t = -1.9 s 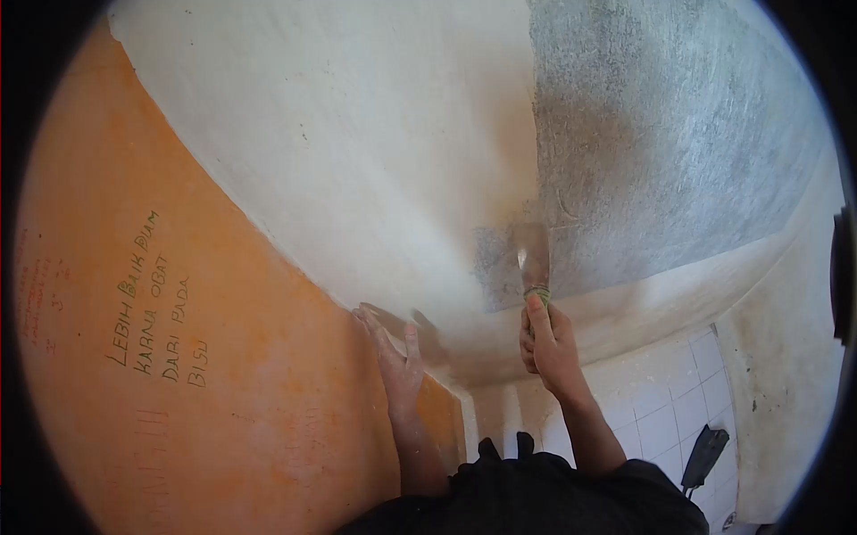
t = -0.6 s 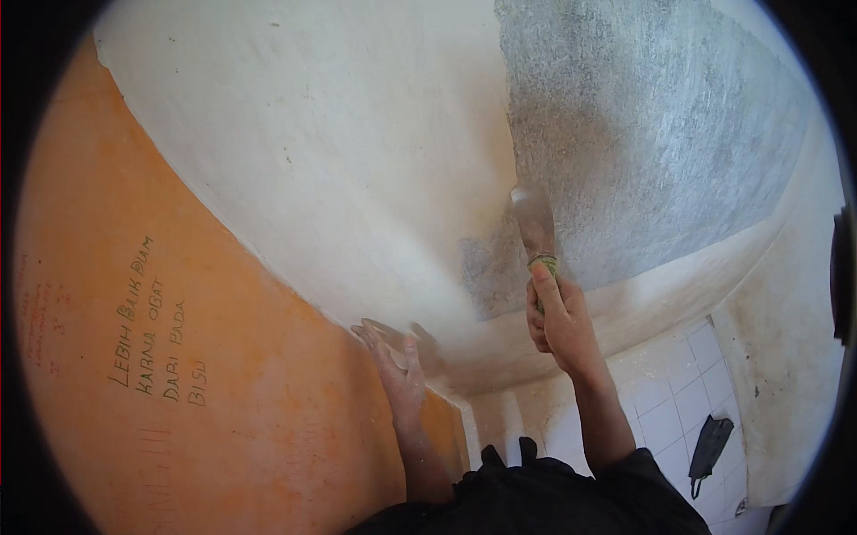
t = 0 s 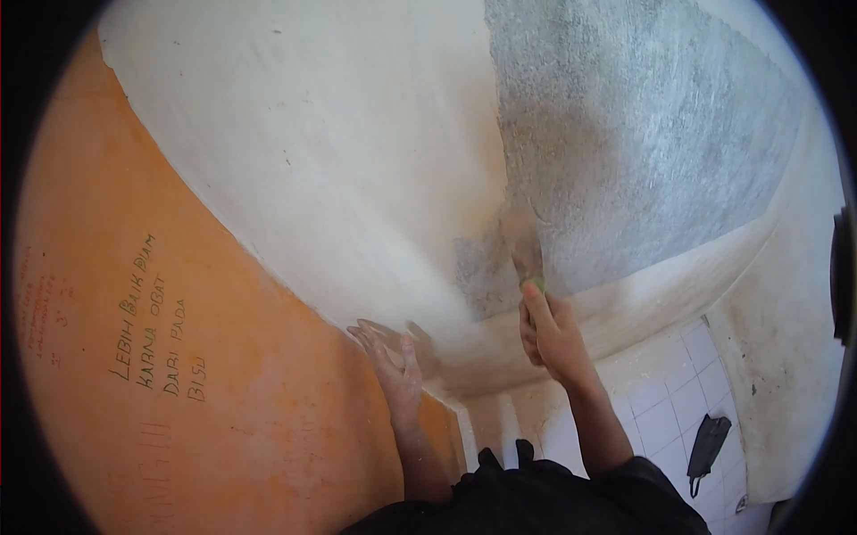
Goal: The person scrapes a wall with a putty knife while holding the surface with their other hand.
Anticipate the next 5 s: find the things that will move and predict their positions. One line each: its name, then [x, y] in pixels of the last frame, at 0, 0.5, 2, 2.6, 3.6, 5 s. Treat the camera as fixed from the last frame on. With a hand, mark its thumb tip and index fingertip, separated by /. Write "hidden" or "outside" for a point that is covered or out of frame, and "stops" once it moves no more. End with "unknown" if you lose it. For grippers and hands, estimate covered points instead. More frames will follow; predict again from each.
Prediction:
putty knife with green handle: [530, 272] [523, 258] [499, 278] [496, 288] [483, 289] [498, 282]
left hand: [407, 339]/[361, 326] [340, 256]/[296, 233] [352, 266]/[325, 231] stops
right hand: [532, 280]/[527, 316] [523, 274]/[526, 313] [497, 297]/[502, 326] [488, 293]/[492, 323] [483, 304]/[487, 333] [494, 291]/[492, 322]

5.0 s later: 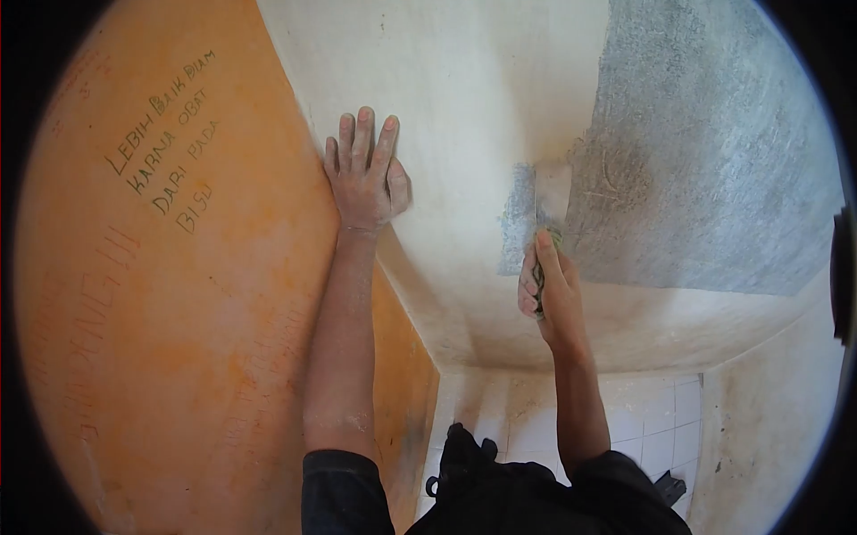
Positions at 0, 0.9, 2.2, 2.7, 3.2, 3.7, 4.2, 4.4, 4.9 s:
putty knife with green handle: [550, 223] [553, 223] [545, 220] [538, 220] [529, 223] [530, 235] [539, 229] [549, 192] [546, 233]
right hand: [544, 231]/[530, 264] [576, 229]/[547, 262] [567, 227]/[541, 262] [558, 227]/[529, 261] [549, 229]/[521, 262] [548, 236]/[520, 266] [555, 246]/[526, 276] [569, 209]/[539, 238] [569, 242]/[542, 275]

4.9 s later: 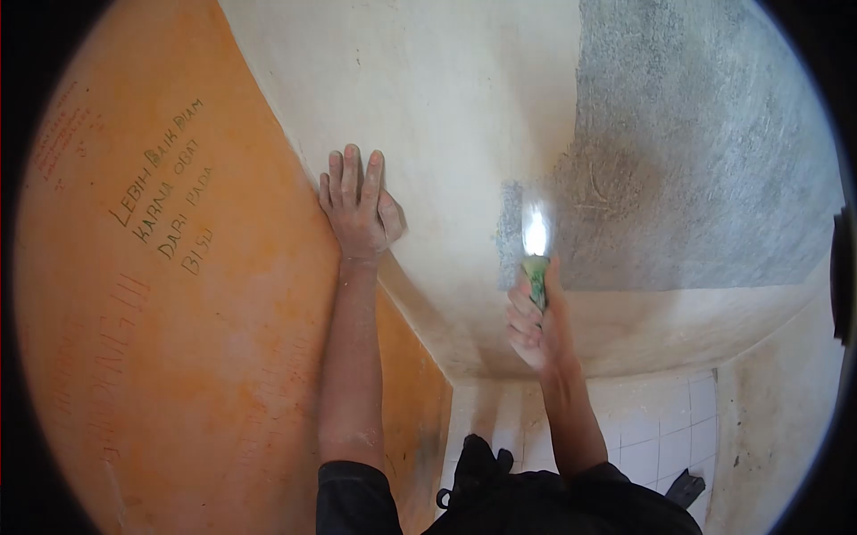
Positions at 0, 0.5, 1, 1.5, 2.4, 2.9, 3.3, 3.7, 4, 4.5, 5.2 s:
putty knife with green handle: [536, 251] [541, 228] [525, 208] [516, 243] [517, 251] [542, 190] [518, 246] [520, 246] [534, 252] [530, 187] [530, 238]
right hand: [559, 258]/[534, 293] [564, 237]/[535, 272] [551, 216]/[519, 256] [538, 251]/[510, 287] [540, 249]/[514, 286] [570, 190]/[537, 231] [541, 253]/[510, 292] [545, 252]/[521, 291] [558, 250]/[530, 287] [555, 206]/[524, 250] [556, 247]/[525, 287]

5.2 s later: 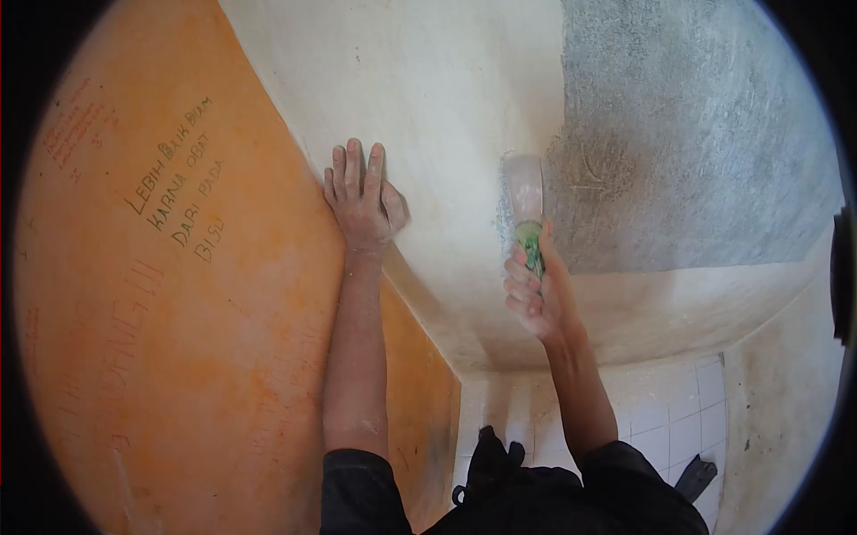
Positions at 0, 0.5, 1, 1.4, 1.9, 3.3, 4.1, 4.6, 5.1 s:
putty knife with green handle: [528, 218] [524, 209] [539, 231] [529, 210] [541, 170] [552, 212] [567, 205] [532, 182] [538, 201]
right hand: [554, 226]/[526, 265] [551, 220]/[529, 260] [558, 227]/[538, 265] [554, 214]/[529, 254] [566, 178]/[538, 220] [580, 225]/[557, 266] [589, 206]/[567, 252] [555, 185]/[532, 232] [560, 202]/[541, 247]

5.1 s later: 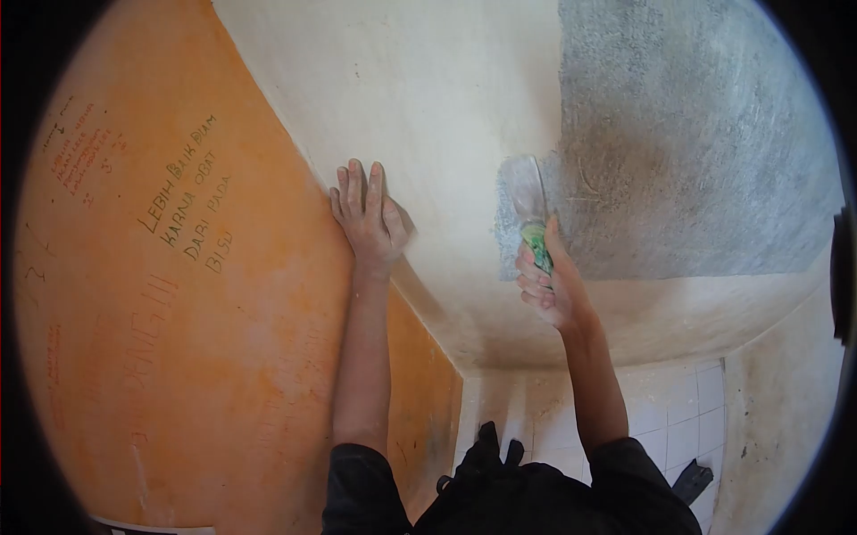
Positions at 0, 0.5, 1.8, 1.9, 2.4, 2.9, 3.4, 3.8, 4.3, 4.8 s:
putty knife with green handle: [532, 218] [537, 283] [525, 264] [505, 253] [531, 264] [500, 268] [511, 248] [510, 231] [511, 228] [505, 231]
left hand: [387, 201]/[373, 166] [439, 270]/[417, 239] [455, 273]/[423, 248] [450, 273]/[417, 249] [453, 295]/[430, 270] [523, 289]/[518, 281] [517, 275]/[511, 262] [520, 257]/[511, 247] [520, 255]/[510, 246] [512, 258]/[506, 252]
right hand: [553, 219]/[533, 262] [551, 290]/[533, 319] [541, 263]/[532, 300] [524, 252]/[518, 288] [546, 266]/[536, 299] [525, 273]/[515, 270] [667, 260]/[686, 243] [641, 259]/[679, 248] stops

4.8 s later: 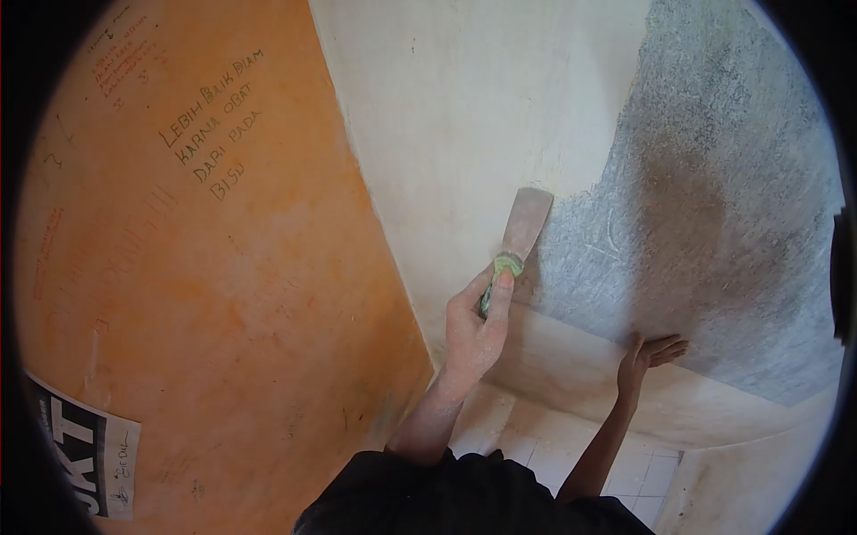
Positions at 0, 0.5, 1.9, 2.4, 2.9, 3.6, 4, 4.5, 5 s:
putty knife with green handle: [512, 253] [516, 271] [506, 264] [518, 251] [521, 279] [521, 277] [528, 271] [531, 266] [521, 280]
left hand: [508, 283]/[506, 273] [507, 288]/[512, 280] [507, 282]/[499, 267] [517, 273]/[523, 273] [500, 288]/[530, 304] [496, 282]/[515, 317] [505, 270]/[521, 308] [500, 275]/[521, 313] [497, 276]/[515, 312]
right hand: [639, 335]/[680, 338] [641, 338]/[680, 335] [647, 350]/[678, 336] [649, 363]/[679, 347] [633, 347]/[672, 342] [630, 341]/[673, 346] [631, 339]/[674, 343] [629, 345]/[671, 344] [670, 352]/[702, 341]

